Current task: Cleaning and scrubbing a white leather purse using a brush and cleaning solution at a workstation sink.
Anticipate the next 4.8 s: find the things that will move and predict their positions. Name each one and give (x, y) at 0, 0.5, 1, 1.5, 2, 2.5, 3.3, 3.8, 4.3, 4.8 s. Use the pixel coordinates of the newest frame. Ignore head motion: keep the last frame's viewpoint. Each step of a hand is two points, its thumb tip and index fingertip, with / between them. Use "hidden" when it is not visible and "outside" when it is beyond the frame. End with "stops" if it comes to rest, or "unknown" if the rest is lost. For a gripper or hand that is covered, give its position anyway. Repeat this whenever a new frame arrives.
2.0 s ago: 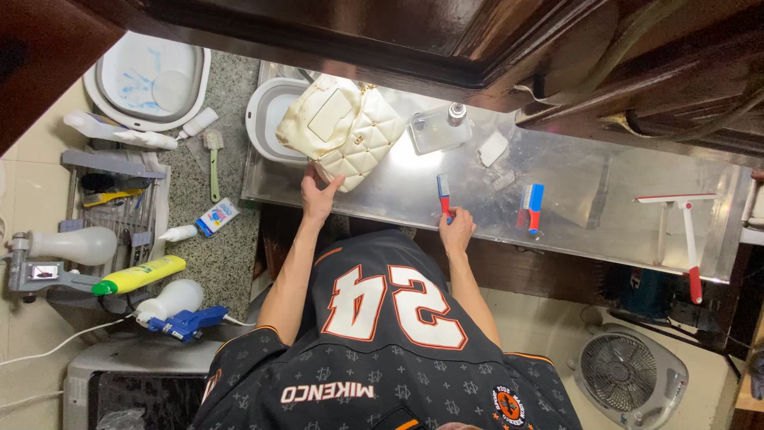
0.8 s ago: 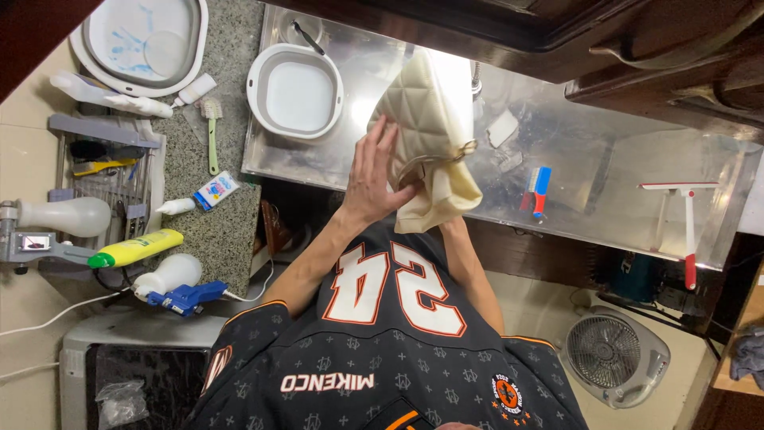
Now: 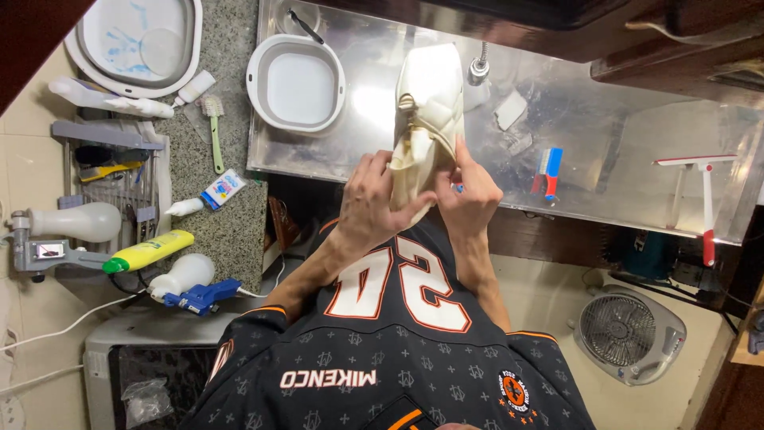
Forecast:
white quilted leather purse: (427, 125) (411, 177) (423, 202) (412, 201) (391, 191) (358, 154) (373, 128) (390, 155) stops
blue and red scrub brush: (458, 188) (458, 188) (458, 188) (458, 188) (458, 188) (454, 150) (452, 145) (464, 97) (463, 81) (468, 87)
left hand: (435, 206)/(401, 164) (413, 146)/(428, 139) (422, 191)/(413, 188) (411, 144)/(418, 160) (403, 125)/(418, 142) (364, 129)/(369, 135) (351, 117)/(358, 123) (362, 142)/(366, 133) (366, 155)/(364, 143) (365, 154)/(366, 142)
right hand: (451, 164)/(462, 135) (460, 162)/(471, 137) (471, 196)/(484, 199) (472, 188)/(476, 189) (455, 157)/(457, 160) (449, 151)/(471, 139) (442, 144)/(444, 140) (465, 106)/(468, 82) (461, 89)/(456, 75) (469, 93)/(465, 83)

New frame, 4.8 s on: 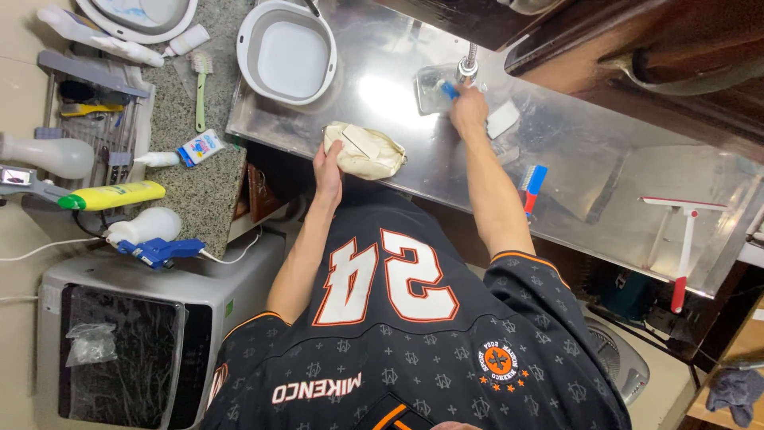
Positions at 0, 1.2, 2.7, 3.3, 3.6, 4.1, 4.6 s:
white quilted leather purse: (365, 150) (366, 154) (392, 119) (411, 117) (413, 115) (409, 111) (418, 113)
blue and red scrub brush: (451, 93) (469, 102) (502, 105) (420, 139) (403, 140) (420, 132) (405, 142)
clear plastic container: (442, 90) (445, 99) (481, 89) stops
left hand: (338, 140)/(341, 128) (340, 142)/(345, 133) (379, 121)/(376, 108) (385, 126)/(401, 125) stops
right hand: (455, 101)/(453, 90) (472, 106)/(477, 101) (494, 114)/(505, 105) (420, 141)/(427, 129) (402, 144)/(410, 132) (415, 138)/(422, 129) (411, 140)/(418, 130)

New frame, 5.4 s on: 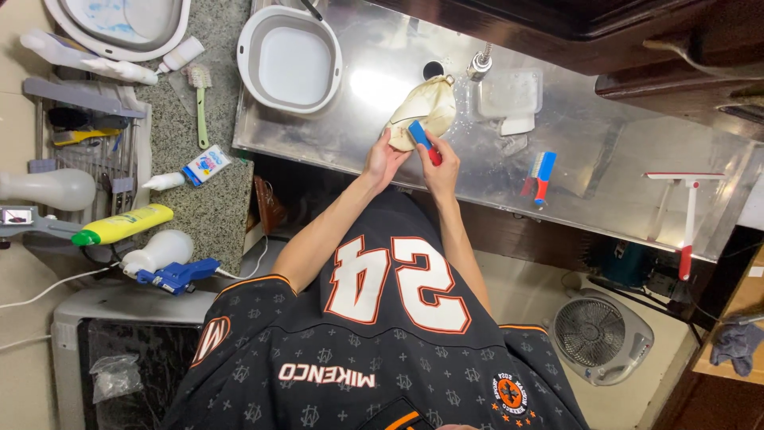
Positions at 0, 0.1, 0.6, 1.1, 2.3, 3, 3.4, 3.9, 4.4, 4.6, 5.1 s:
white quilted leather purse: (424, 111) (423, 111) (422, 110) (424, 110) (429, 106) (423, 85) stops
blue and red scrub brush: (424, 142) (424, 142) (427, 138) (429, 139) (431, 143) (424, 120) stops
left hand: (385, 128)/(405, 126) (385, 127)/(403, 125) (384, 125)/(402, 124) (385, 125)/(403, 122) (389, 125)/(405, 123) (386, 107)/(404, 108) (388, 103)/(407, 105) (389, 105)/(406, 105) (387, 109)/(405, 108) stops
right hand: (419, 145)/(427, 130) (418, 144)/(427, 130) (421, 141)/(431, 127) (422, 142)/(432, 127) (422, 141)/(432, 124) (417, 125)/(426, 104) (419, 121)/(427, 100) (419, 124)/(429, 104) stops

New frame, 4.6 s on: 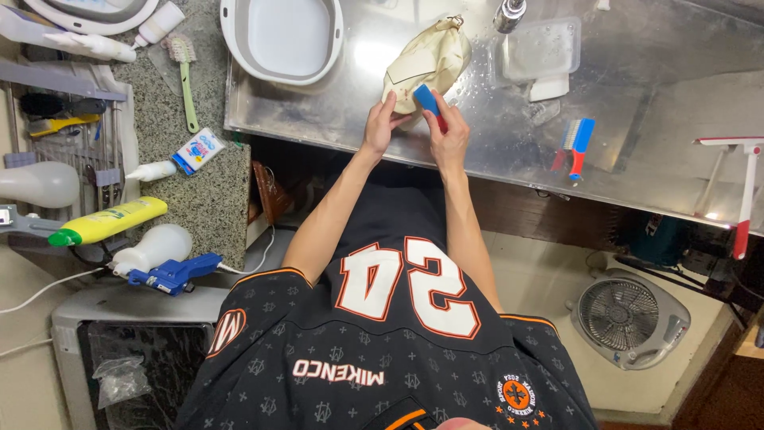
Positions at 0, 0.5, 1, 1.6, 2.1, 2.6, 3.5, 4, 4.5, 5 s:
white quilted leather purse: (427, 64) (426, 66) (429, 70) (430, 82) (432, 81) (435, 80) (438, 87) (436, 88) (438, 93) (433, 100)
blue and red scrub brush: (431, 107) (429, 108) (431, 112) (440, 109) (452, 102) (438, 110) (445, 119) (443, 114) (449, 115) (451, 113)
left hand: (390, 93)/(409, 93) (391, 94)/(409, 95) (389, 98)/(407, 100) (389, 102)/(412, 98) (393, 106)/(416, 102) (394, 107)/(419, 108) (401, 104)/(422, 106) (403, 110)/(422, 110) (402, 111)/(421, 110) (395, 111)/(414, 114)
right hand: (426, 110)/(436, 89) (426, 113)/(436, 91) (426, 116)/(436, 95) (428, 120)/(438, 107) (435, 118)/(441, 105) (444, 111)/(452, 102) (445, 115)/(454, 104) (441, 118)/(448, 107) (445, 114)/(452, 105) (433, 124)/(438, 113)

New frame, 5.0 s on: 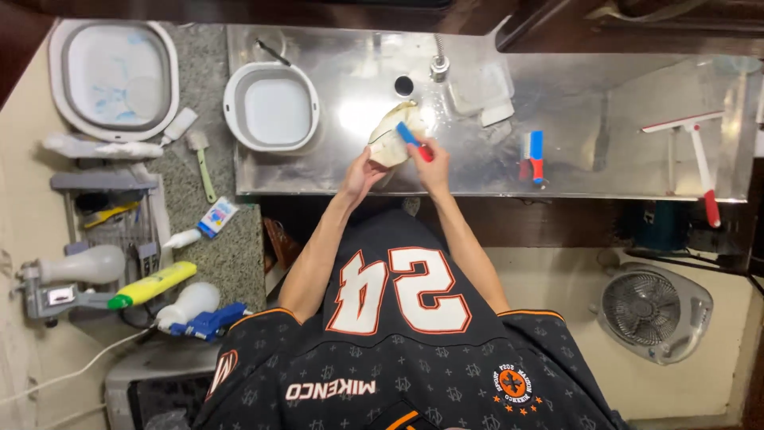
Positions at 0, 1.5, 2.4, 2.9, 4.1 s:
white quilted leather purse: (396, 133) (372, 139) (375, 144) (364, 142) (365, 138)
blue and red scrub brush: (413, 141) (423, 145) (419, 145) (385, 153) (401, 145)
left hand: (363, 149)/(383, 148) (365, 143)/(355, 136) (378, 150)/(382, 146) (372, 150)/(388, 146) (366, 147)/(383, 139)
right hand: (398, 154)/(401, 143) (403, 148)/(407, 155) (423, 152)/(425, 136) (391, 153)/(392, 135) (391, 157)/(392, 140)

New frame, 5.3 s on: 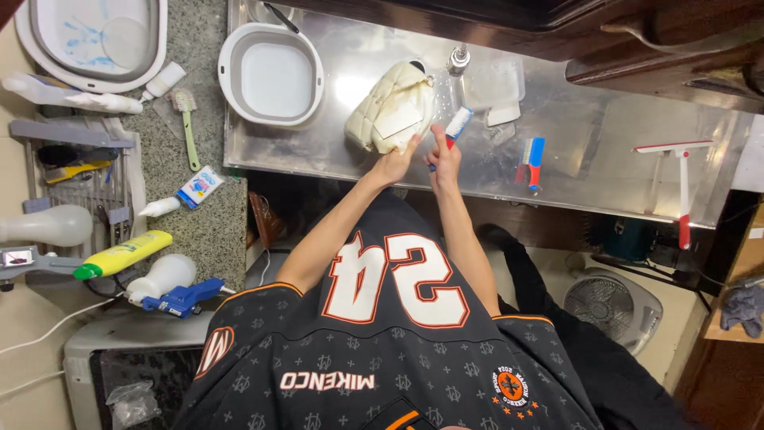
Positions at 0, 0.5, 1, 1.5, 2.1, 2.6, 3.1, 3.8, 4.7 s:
white quilted leather purse: (392, 109) (393, 130) (393, 126) (373, 96) (374, 100) (374, 93) (378, 119) (380, 129) (384, 98)
blue and red scrub brush: (454, 131) (437, 149) (419, 146) (419, 142) (424, 128) (423, 135) (508, 83) (510, 88) (432, 130)
left hand: (415, 136)/(421, 129) (381, 140)/(395, 140) (399, 137)/(405, 130) (405, 147)/(412, 139) (403, 157)/(413, 137) (408, 158)/(413, 134) (378, 160)/(379, 122) (391, 156)/(392, 128) (404, 153)/(413, 131)
right hand: (440, 129)/(435, 130) (422, 156)/(426, 165) (436, 149)/(439, 129) (418, 147)/(420, 128) (432, 128)/(435, 111) (424, 135)/(432, 116) (506, 86)/(518, 81) (503, 96)/(515, 89) (427, 137)/(431, 121)

